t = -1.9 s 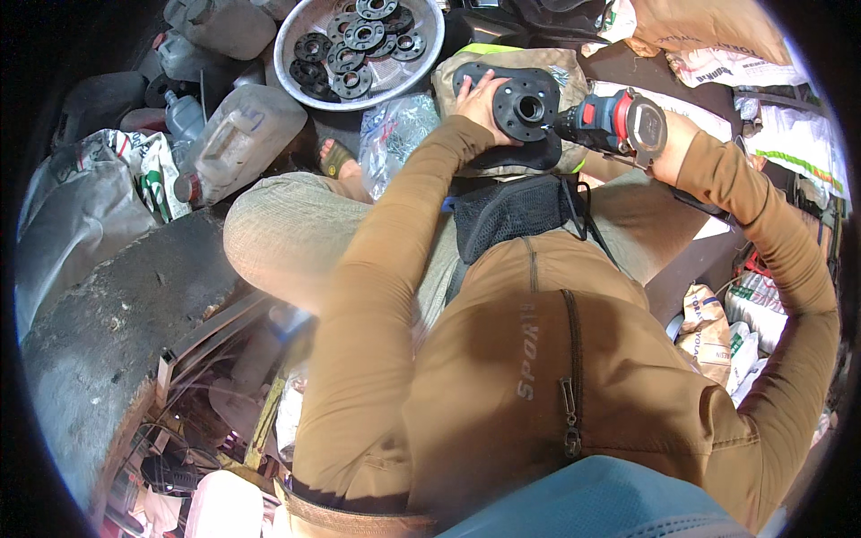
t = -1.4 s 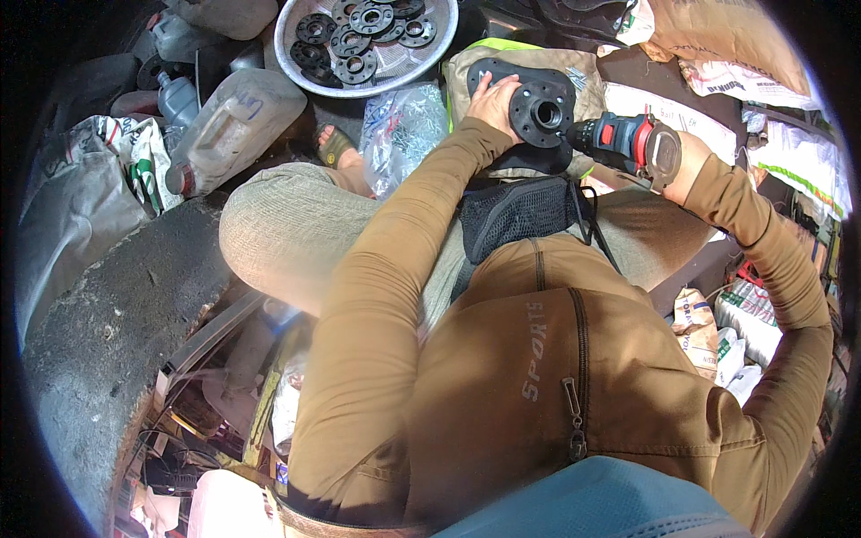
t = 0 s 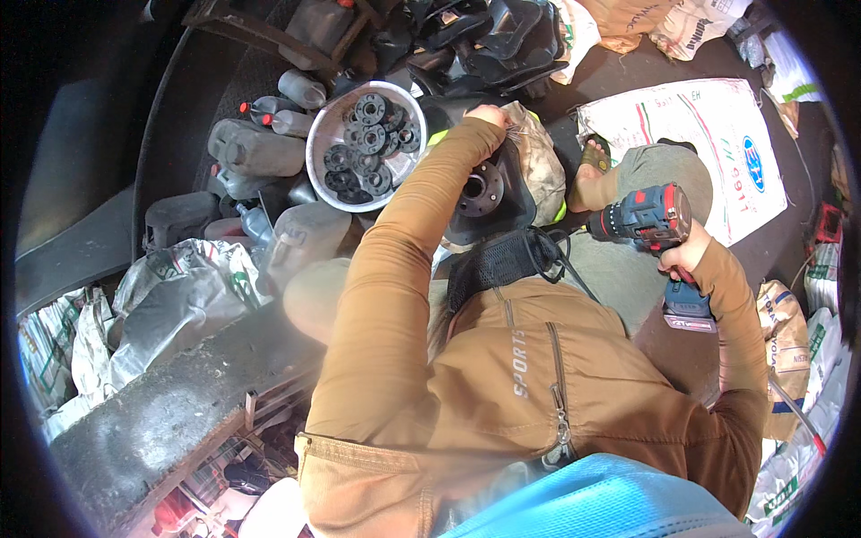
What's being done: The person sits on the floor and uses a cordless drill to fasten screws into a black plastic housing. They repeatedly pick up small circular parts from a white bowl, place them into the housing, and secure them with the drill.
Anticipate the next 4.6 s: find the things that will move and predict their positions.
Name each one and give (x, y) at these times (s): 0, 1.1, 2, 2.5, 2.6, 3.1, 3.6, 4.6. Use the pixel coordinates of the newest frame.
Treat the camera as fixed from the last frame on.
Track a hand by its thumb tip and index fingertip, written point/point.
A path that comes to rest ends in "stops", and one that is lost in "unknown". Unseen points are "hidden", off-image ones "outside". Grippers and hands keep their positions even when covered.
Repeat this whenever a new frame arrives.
blue and red cordless drill: (648, 221) (542, 224) (480, 190) (482, 198) (482, 196) (469, 196) (612, 237) (663, 311)
black plastic horn housing with flange: (490, 196) (490, 196) (492, 185) (496, 176) (499, 177) (503, 174) (501, 175) (709, 163)
small silver screw: hidden (471, 202) (486, 188) hidden hidden hidden hidden hidden
left hand: (506, 126)/(506, 121) (464, 209)/(458, 200) (468, 194)/(484, 192) (499, 202)/(469, 159) (500, 196)/(475, 158) (501, 194)/(478, 159) (493, 189)/(470, 158) (630, 315)/(671, 284)
right hand: (663, 265)/(653, 243) (611, 257)/(573, 212) (544, 200)/(536, 180) (538, 189)/(530, 182) (536, 188)/(529, 182) (522, 187)/(513, 180) (656, 270)/(623, 228) (724, 193)/(715, 182)

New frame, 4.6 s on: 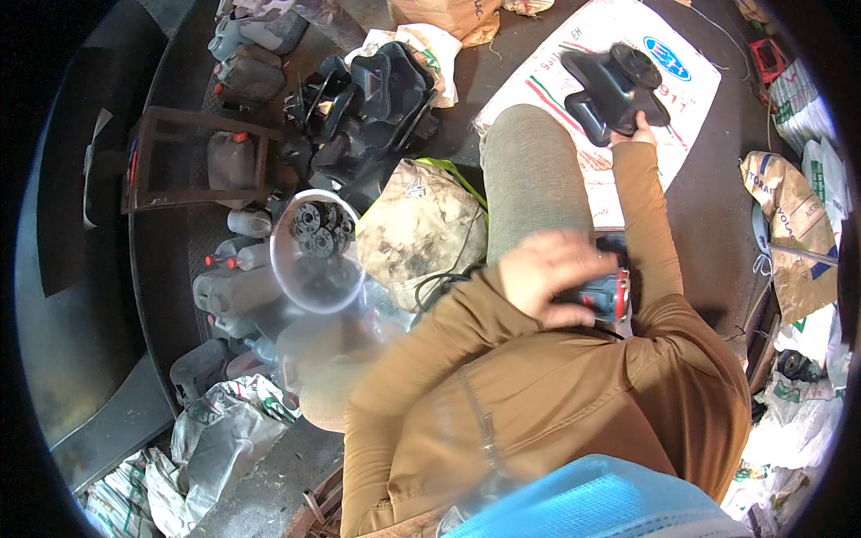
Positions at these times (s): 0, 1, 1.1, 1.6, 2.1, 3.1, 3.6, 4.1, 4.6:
blue and red cordless drill: (604, 289) (604, 283) (596, 291) (531, 274) (512, 282) (471, 288) stops
black plastic horn housing with flange: (615, 93) (591, 103) stops
black plastic horn housing: hidden hidden hidden hidden hidden (372, 177) (424, 238) (434, 247) (425, 251)
left hand: (573, 309)/(596, 261) (591, 313)/(615, 261) (577, 317)/(604, 268) (519, 293)/(510, 225) (328, 277)/(319, 265) (345, 228)/(335, 223) (387, 266)/(378, 257) (400, 286)/(384, 283) (372, 272)/(354, 268)
right hand: (642, 113)/(630, 107) (580, 185)/(578, 189) (586, 191)/(587, 198) (606, 263)/(592, 234) (546, 298)/(549, 249) (358, 169)/(358, 161) (382, 201)/(381, 199) (398, 219)/(390, 208) (426, 258)/(398, 238)

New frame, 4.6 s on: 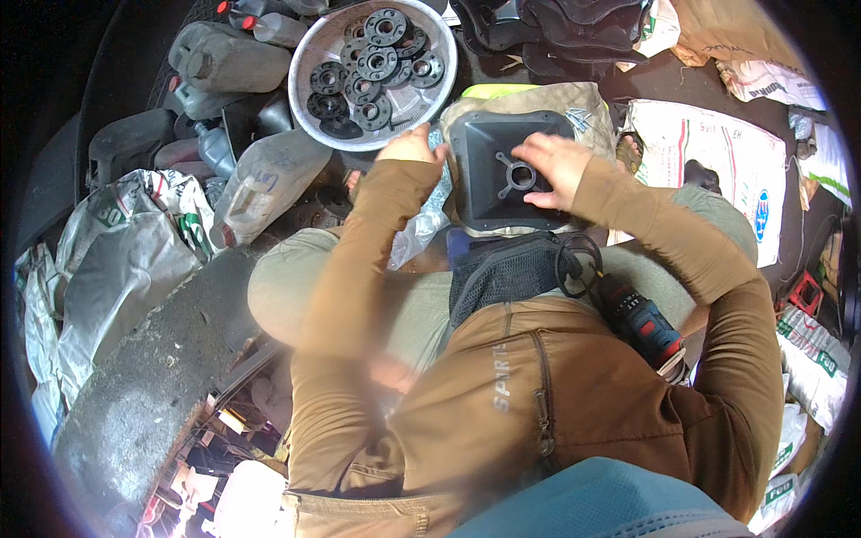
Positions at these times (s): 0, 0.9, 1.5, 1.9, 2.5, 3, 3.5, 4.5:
black plastic horn housing: (515, 171) (524, 140) (523, 146) stops
round black flange with holes: hidden hidden hidden hidden (395, 118) (522, 67) (538, 198) (530, 146)
stained beige bag with neon trim: (565, 114) (561, 121) (563, 116) (560, 85) stops
left hand: (450, 148)/(421, 123) (492, 103)/(444, 83) (530, 170)/(529, 129) (394, 81)/(390, 74) (397, 113)/(388, 112) (514, 89)/(506, 71) (512, 184)/(509, 176) (507, 135)/(502, 128)
right hand: (536, 192)/(524, 146) (599, 90)/(601, 109) (582, 88)/(597, 86) (617, 61)/(639, 42) (635, 102)/(626, 73) (606, 83)/(573, 66) (562, 182)/(548, 168) (558, 137)/(551, 131)

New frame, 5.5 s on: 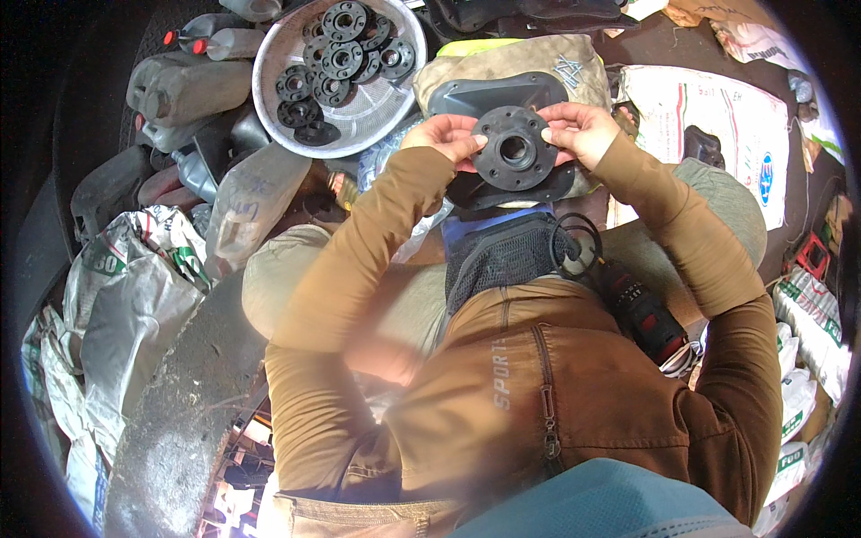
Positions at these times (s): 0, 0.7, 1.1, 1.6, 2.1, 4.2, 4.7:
blue and red cordless drill: (647, 319) (647, 319) (647, 319) (636, 336) (639, 322) (647, 144) (626, 126)
black plastic horn housing: (503, 132) (503, 132) (503, 132) (503, 132) (503, 132) (523, 153) (518, 146)
round black flange with holes: (513, 148) (512, 147) (515, 146) (515, 146) (515, 146) (531, 143) (528, 139)
left hand: (484, 140)/(478, 126) (479, 137)/(477, 126) (457, 94)/(441, 81) (562, 57)/(566, 51) (564, 46)/(556, 34) (495, 122)/(545, 112) (529, 175)/(518, 84)
right hand: (541, 132)/(531, 117) (542, 129)/(531, 116) (585, 92)/(579, 60) (675, 355)/(661, 336) (638, 351)/(647, 316) (678, 225)/(662, 185) (671, 196)/(650, 163)

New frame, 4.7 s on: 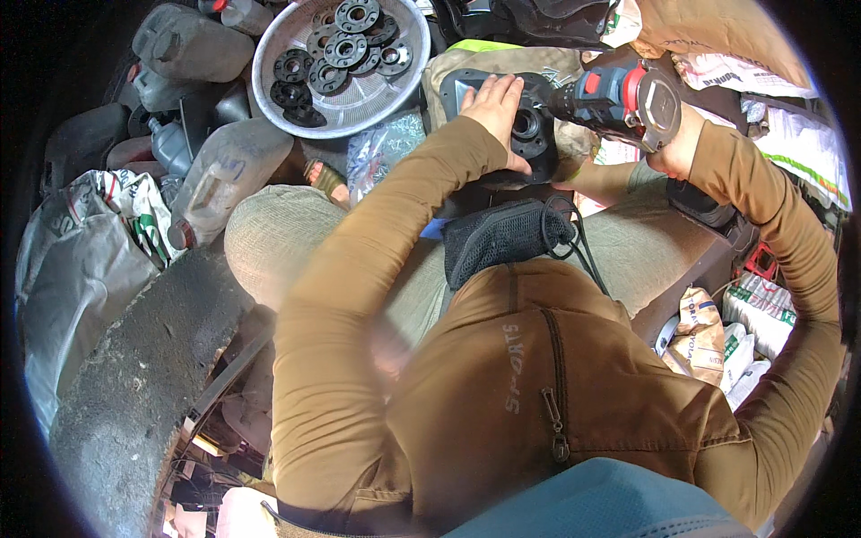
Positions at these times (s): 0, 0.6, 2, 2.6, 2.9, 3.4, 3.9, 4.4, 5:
blue and red cordless drill: (619, 104) (610, 108) (618, 103) (606, 101) (602, 114) (710, 176) (643, 246) (616, 264) (616, 264)
black plastic horn housing: (511, 134) (509, 131) (506, 131) (504, 131) (504, 129) (506, 133) (501, 128) (499, 121) (498, 119)
left hand: (520, 159)/(520, 80) (516, 159)/(523, 86) (521, 155)/(515, 81) (522, 157)/(518, 84) (522, 156)/(516, 83) (513, 159)/(514, 72) (504, 161)/(490, 89) (498, 152)/(491, 91) (495, 147)/(491, 93)
right hand: (653, 158)/(634, 137) (643, 145)/(621, 128) (646, 162)/(638, 154) (647, 144)/(629, 134) (642, 143)/(631, 136) (702, 240)/(685, 199) (650, 287)/(654, 248) (493, 157)/(517, 76) (493, 157)/(506, 83)

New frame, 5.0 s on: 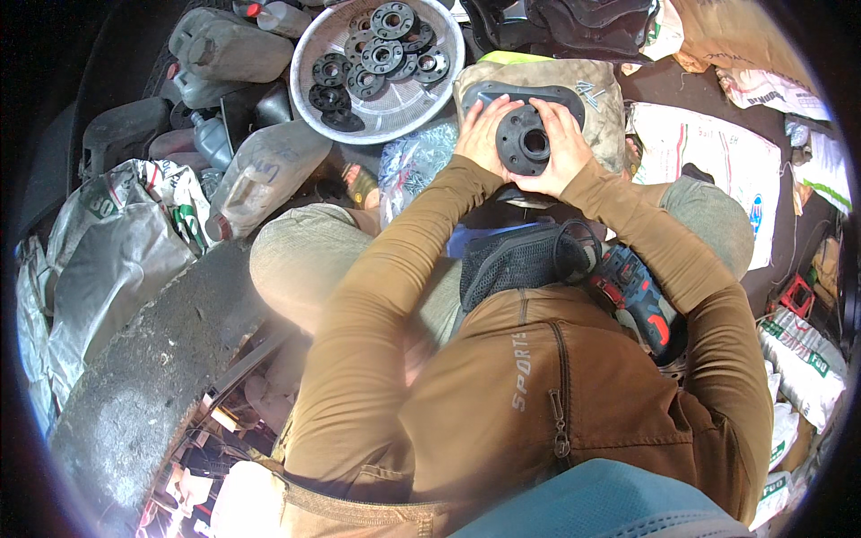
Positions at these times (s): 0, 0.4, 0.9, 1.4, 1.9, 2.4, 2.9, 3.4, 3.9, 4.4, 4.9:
blue and red cordless drill: (639, 296) (639, 296) (639, 296) (629, 280) (648, 299) (677, 281) (678, 286) (750, 282) (736, 250) (730, 232) (654, 127)
black plastic horn housing: (523, 137) (523, 139) (523, 141) (527, 148) (537, 162) stops
round black flange with holes: (529, 140) (529, 141) (530, 143) (533, 146) (536, 156) stops
small silver screw: hidden hidden hidden hidden hidden hidden (594, 68) (581, 150) (565, 142) (562, 134) (534, 102)

